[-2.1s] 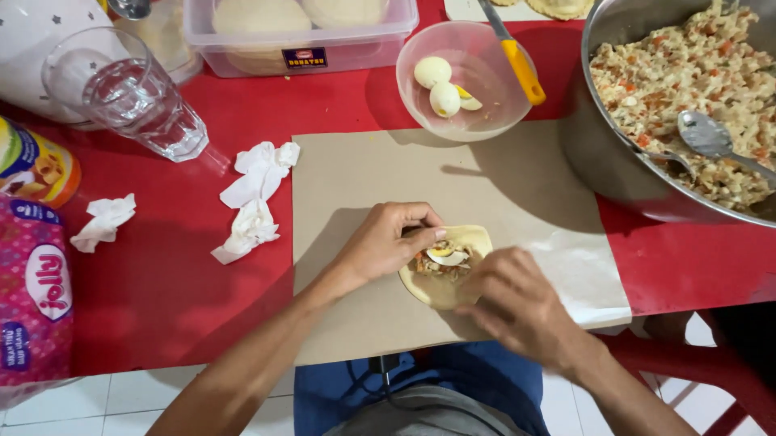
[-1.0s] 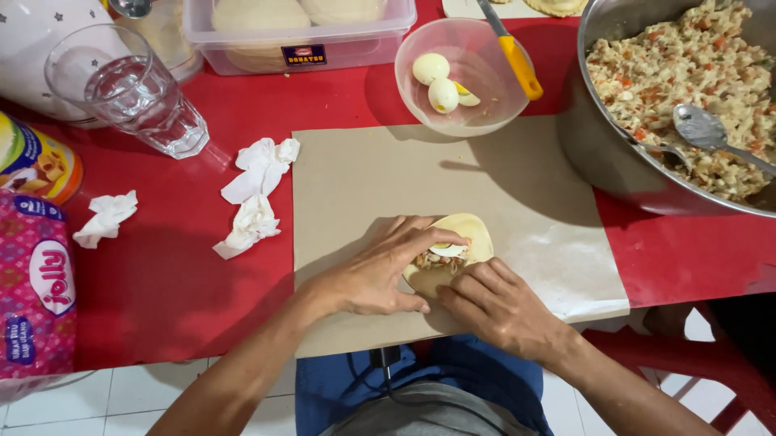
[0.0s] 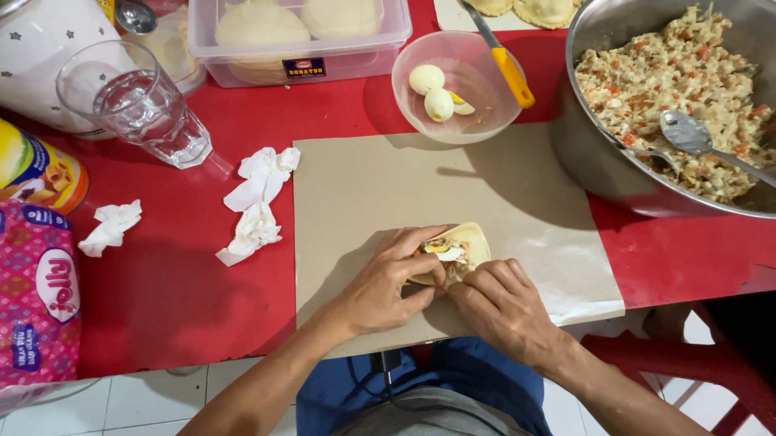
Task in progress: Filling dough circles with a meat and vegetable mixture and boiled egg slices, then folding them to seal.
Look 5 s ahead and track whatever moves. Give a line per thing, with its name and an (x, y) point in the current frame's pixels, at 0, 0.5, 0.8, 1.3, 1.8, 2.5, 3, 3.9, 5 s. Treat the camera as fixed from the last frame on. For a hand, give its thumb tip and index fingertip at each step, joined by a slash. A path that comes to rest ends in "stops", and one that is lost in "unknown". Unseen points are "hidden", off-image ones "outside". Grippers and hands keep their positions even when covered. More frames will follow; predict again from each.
filled dough pastry: (453, 254) (448, 249) (446, 252) (437, 256) (437, 254) (447, 259) (451, 259) (450, 261) (458, 253)
left hand: (435, 290)/(439, 285) (432, 234)/(436, 192) (434, 237)/(433, 188) (428, 248)/(432, 195) (446, 262)/(445, 211) (438, 253)/(445, 241) (441, 253)/(445, 244) (444, 251)/(446, 250) (442, 250)/(452, 242)
right hand: (456, 289)/(453, 287) (453, 273)/(449, 274) (449, 269)/(446, 271) (450, 247)/(446, 236) (451, 245)/(449, 240) (450, 248)/(441, 248) (453, 249)/(454, 243) (464, 250)/(462, 248) unknown

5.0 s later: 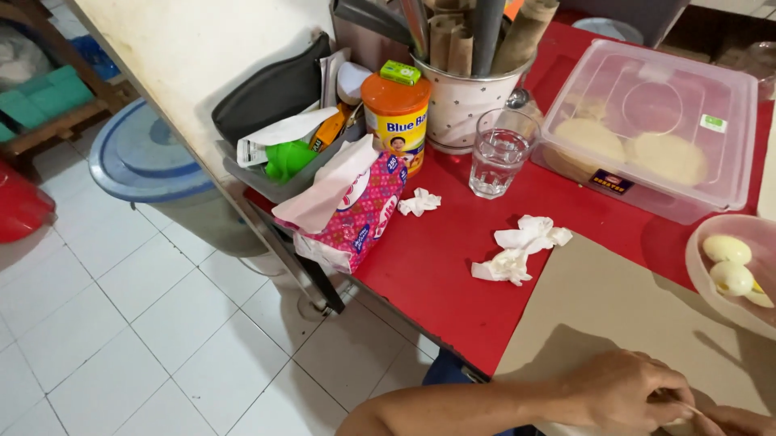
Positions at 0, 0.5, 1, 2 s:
filled dough pastry: (694, 424) (676, 412) (660, 401) (694, 411)
pink Jolly tissue pack: (352, 206) (352, 206) (370, 204) hidden
left hand: (680, 408)/(688, 409) (404, 241)/(350, 223) (454, 255)/(416, 216) (493, 275)/(521, 262)

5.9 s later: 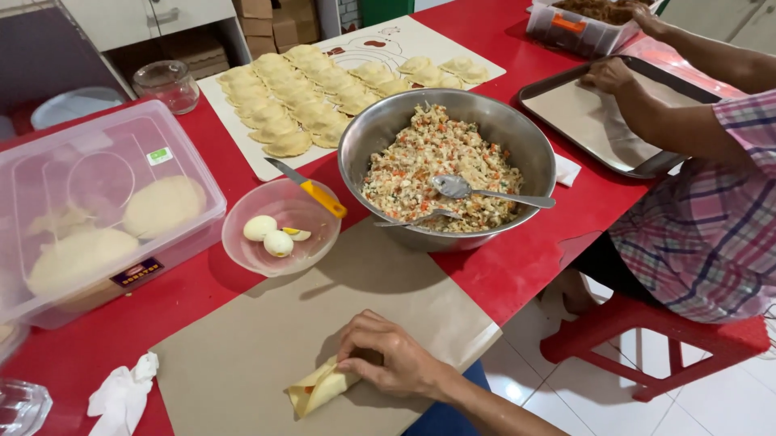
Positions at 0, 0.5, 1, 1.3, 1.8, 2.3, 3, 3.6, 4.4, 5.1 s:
filled dough pastry: (325, 385) (324, 387) (324, 375) (320, 380) (323, 381) (319, 379) (338, 372) (342, 369) (321, 381) (320, 380)
right hand: (338, 364)/(341, 362) (338, 364)/(341, 362) (342, 356)/(342, 353) (337, 359)/(338, 354) (343, 364)/(343, 361) (337, 360)/(339, 357) (339, 357)/(336, 359) (351, 355)/(347, 352) (339, 362)/(338, 358) (340, 363)/(339, 359)

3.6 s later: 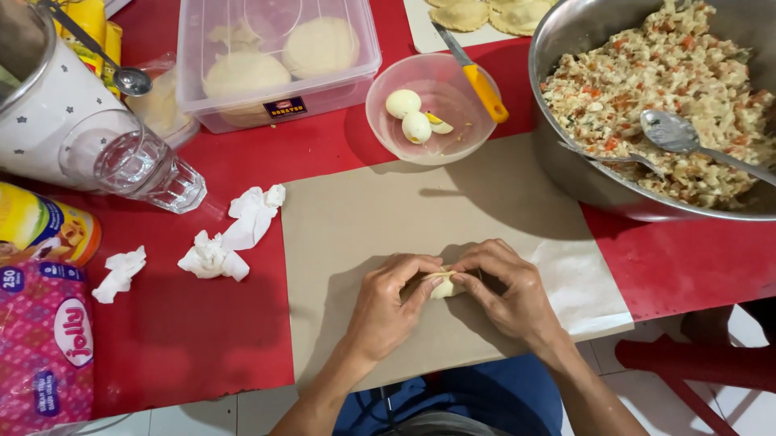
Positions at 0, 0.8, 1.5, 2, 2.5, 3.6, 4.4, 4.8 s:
filled dough pastry: (443, 285) (417, 284) (416, 283) (413, 284) (429, 284) (425, 286) (435, 282) (435, 281)
left hand: (438, 276)/(444, 272) (181, 259)/(173, 239) (156, 269)/(152, 246) (266, 282)/(267, 266) (420, 284)/(416, 271) (410, 279)/(412, 275) (414, 279)/(413, 281) (423, 272)/(419, 274)
right hand: (455, 276)/(452, 271) (441, 276)/(441, 271) (441, 278)/(441, 273) (439, 276)/(437, 272) (444, 275)/(442, 271) (420, 284)/(419, 268) (439, 278)/(434, 258) (443, 274)/(443, 267)

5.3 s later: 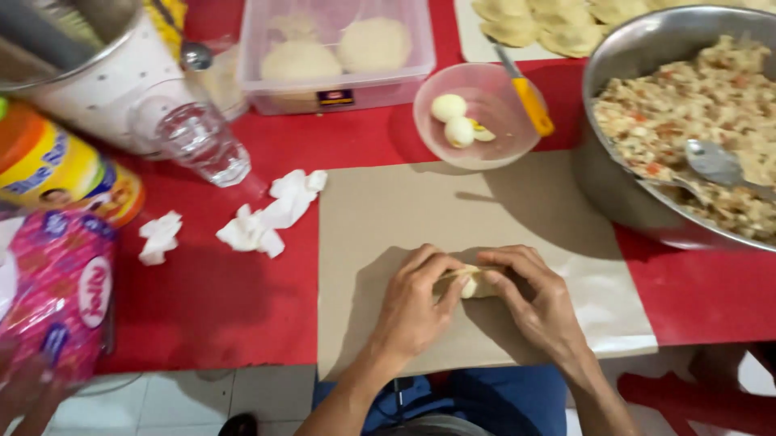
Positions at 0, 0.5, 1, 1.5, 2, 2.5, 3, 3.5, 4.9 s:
filled dough pastry: (473, 282) (480, 283) (483, 285) (465, 285) (444, 289) (445, 290) (463, 291) (472, 289) (481, 285)
left hand: (463, 276)/(462, 273) (479, 274)/(483, 276) (484, 276)/(486, 274) (445, 297)/(440, 265) (437, 296)/(437, 277) (438, 297)/(438, 285) (451, 286)/(452, 281) (465, 285)/(463, 280) (484, 311)/(480, 248)
right hand: (489, 273)/(480, 258) (490, 283)/(491, 267) (492, 289)/(492, 266) (472, 290)/(473, 267) (449, 289)/(450, 288) (450, 288)/(451, 287) (466, 281)/(467, 281) (479, 281)/(478, 278) (518, 278)/(507, 266)

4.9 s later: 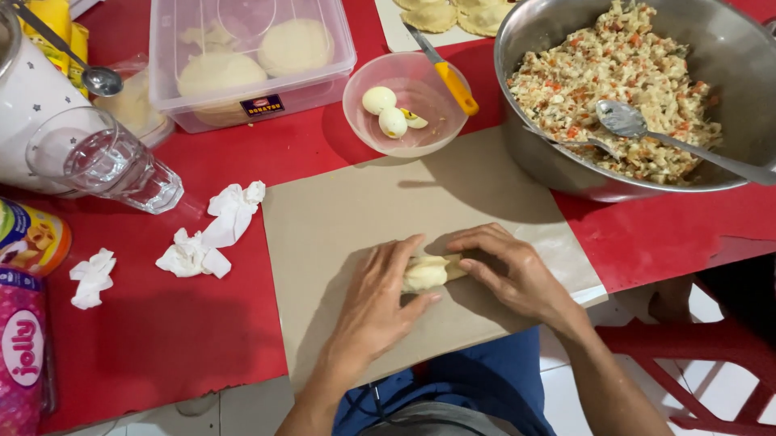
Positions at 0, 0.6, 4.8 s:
left hand: (437, 297)/(424, 237) (412, 291)/(392, 232) (333, 357)/(335, 338)
right hand: (461, 260)/(450, 250) (420, 293)/(401, 245) outside

